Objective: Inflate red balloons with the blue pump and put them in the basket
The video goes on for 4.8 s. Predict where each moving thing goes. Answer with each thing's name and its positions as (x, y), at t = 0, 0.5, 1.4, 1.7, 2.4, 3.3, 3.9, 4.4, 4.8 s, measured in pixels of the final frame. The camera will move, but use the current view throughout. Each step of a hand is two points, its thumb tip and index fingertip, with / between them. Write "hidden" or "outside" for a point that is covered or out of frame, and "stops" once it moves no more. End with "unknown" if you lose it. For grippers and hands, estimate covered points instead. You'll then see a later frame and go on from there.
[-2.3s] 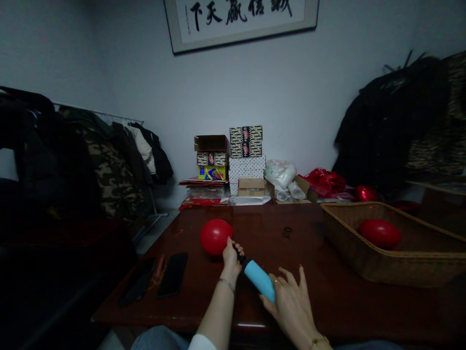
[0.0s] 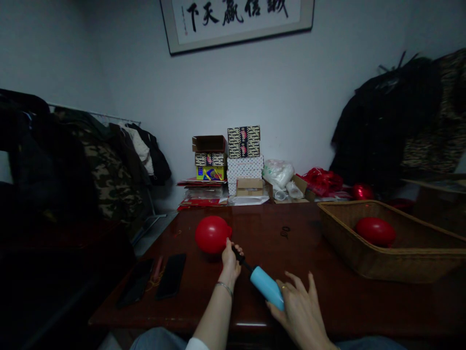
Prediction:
red balloon: (212, 234) (209, 244) (210, 243) (215, 243) (209, 234) (212, 239) (206, 235) (216, 237) (211, 239)
blue hand pump: (265, 285) (257, 282) (267, 290) (257, 279) (276, 298) (258, 280) (274, 299) (257, 275) (256, 280)
left hand: (228, 237)/(233, 245) (222, 239)/(229, 246) (224, 240)/(230, 247) (228, 241)/(234, 249) (222, 233)/(227, 240) (226, 236)/(231, 245) (218, 232)/(223, 239) (228, 236)/(234, 245) (227, 236)/(232, 245)
right hand: (273, 300)/(275, 284) (264, 297)/(266, 280) (274, 305)/(275, 288) (264, 293)/(267, 280) (286, 319)/(285, 298) (264, 294)/(267, 278) (283, 319)/(283, 298) (264, 289)/(266, 274) (264, 295)/(267, 279)

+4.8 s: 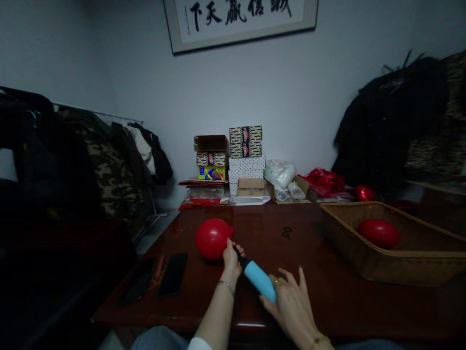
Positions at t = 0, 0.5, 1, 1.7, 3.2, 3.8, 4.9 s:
blue hand pump: (258, 280) (279, 303) (259, 276) (273, 297) (278, 303) (261, 282) (277, 302)
left hand: (229, 236)/(234, 245) (222, 233)/(227, 240) (230, 236)/(235, 245) (222, 233)/(227, 240) (222, 232)/(227, 239) (226, 236)/(231, 243) (219, 230)/(224, 238)
right hand: (266, 295)/(269, 279) (289, 324)/(288, 302) (266, 288)/(268, 275) (282, 316)/(282, 296) (286, 325)/(286, 301) (268, 296)/(270, 279) (286, 323)/(285, 301)

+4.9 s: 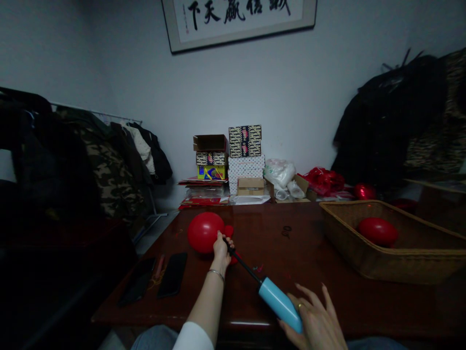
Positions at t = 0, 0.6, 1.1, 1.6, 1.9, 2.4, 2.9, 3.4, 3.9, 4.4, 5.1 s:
red balloon: (206, 232) (217, 233) (210, 233) (207, 233) (212, 235) (213, 233) (211, 228) (213, 234) (211, 233) (209, 233) (212, 236)
blue hand pump: (277, 300) (254, 272) (267, 291) (273, 293) (257, 275) (262, 279) (278, 293) (254, 270) (270, 289) (274, 294) (258, 277)
left hand: (219, 230)/(223, 237) (229, 234)/(234, 242) (222, 231)/(228, 239) (221, 230)/(226, 237) (226, 232)/(232, 241) (226, 229)/(231, 238) (224, 227)/(230, 234) (228, 232)/(233, 241) (223, 231)/(229, 239) (223, 232)/(230, 239) (229, 234)/(234, 243)
right hand: (286, 321)/(285, 299) (260, 283)/(262, 273) (274, 307)/(275, 288) (280, 310)/(280, 289) (263, 286)/(264, 268) (267, 292)/(270, 272) (286, 311)/(286, 287) (261, 279)/(262, 264) (278, 306)/(279, 283) (283, 310)/(282, 288) (264, 289)/(266, 272)

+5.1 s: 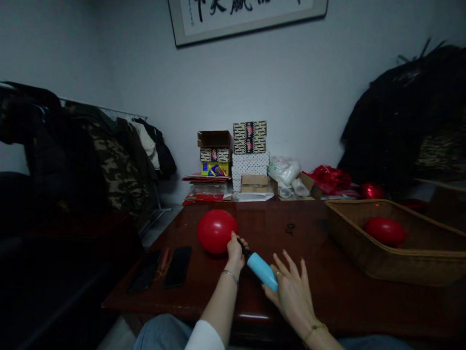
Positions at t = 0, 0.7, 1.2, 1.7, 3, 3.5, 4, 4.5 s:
blue hand pump: (262, 272) (283, 295) (261, 270) (271, 282) (262, 273) (285, 301) (271, 284) (263, 277)
right hand: (269, 283)/(270, 267) (291, 311)/(290, 289) (268, 280)/(268, 268) (279, 297)/(278, 277) (269, 285)/(270, 270) (294, 319)/(293, 295) (280, 298)/(278, 280) (272, 291)/(271, 273)

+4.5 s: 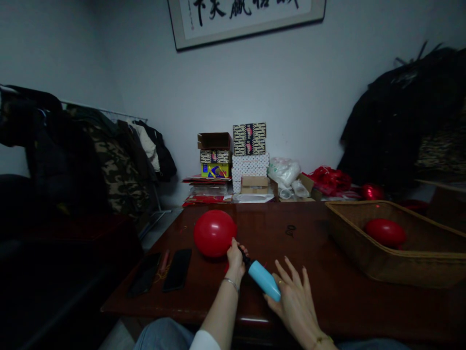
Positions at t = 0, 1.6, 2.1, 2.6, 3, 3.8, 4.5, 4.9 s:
red balloon: (214, 233) (214, 235) (216, 234) (217, 235) (213, 239) (203, 243) (215, 238) (216, 238)
blue hand pump: (264, 280) (263, 278) (266, 278) (270, 282) (271, 284) (291, 289) (311, 268) (311, 263)
right hand: (272, 294)/(272, 276) (269, 290)/(271, 274) (273, 292)/(274, 275) (276, 296)/(276, 278) (280, 300)/(278, 279) (298, 303)/(300, 286) (315, 278)/(321, 268) (314, 271)/(321, 264)

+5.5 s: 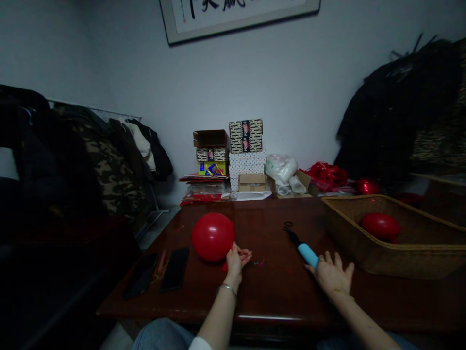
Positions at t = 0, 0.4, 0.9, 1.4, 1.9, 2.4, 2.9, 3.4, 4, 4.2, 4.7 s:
red balloon: (213, 236) (213, 236) (214, 236) (234, 217) (277, 244) (263, 257) (258, 243) (259, 257) (252, 249) (258, 256) (253, 263)
left hand: (235, 241)/(239, 251) (235, 242)/(238, 251) (235, 242)/(238, 251) (248, 238)/(247, 251) (255, 253)/(247, 266) (246, 246)/(255, 237) (240, 238)/(240, 228) (245, 247)/(246, 237) (240, 241)/(239, 230) (244, 246)/(242, 236) (246, 255)/(252, 241)
right hand: (312, 264)/(320, 258) (309, 263)/(316, 249) (308, 262)/(315, 251) (273, 258)/(274, 232) (256, 265)/(252, 237) (254, 261)/(254, 227) (258, 253)/(259, 228) (253, 264)/(257, 234) (254, 265)/(260, 236) (245, 268)/(260, 233) (253, 271)/(255, 236)

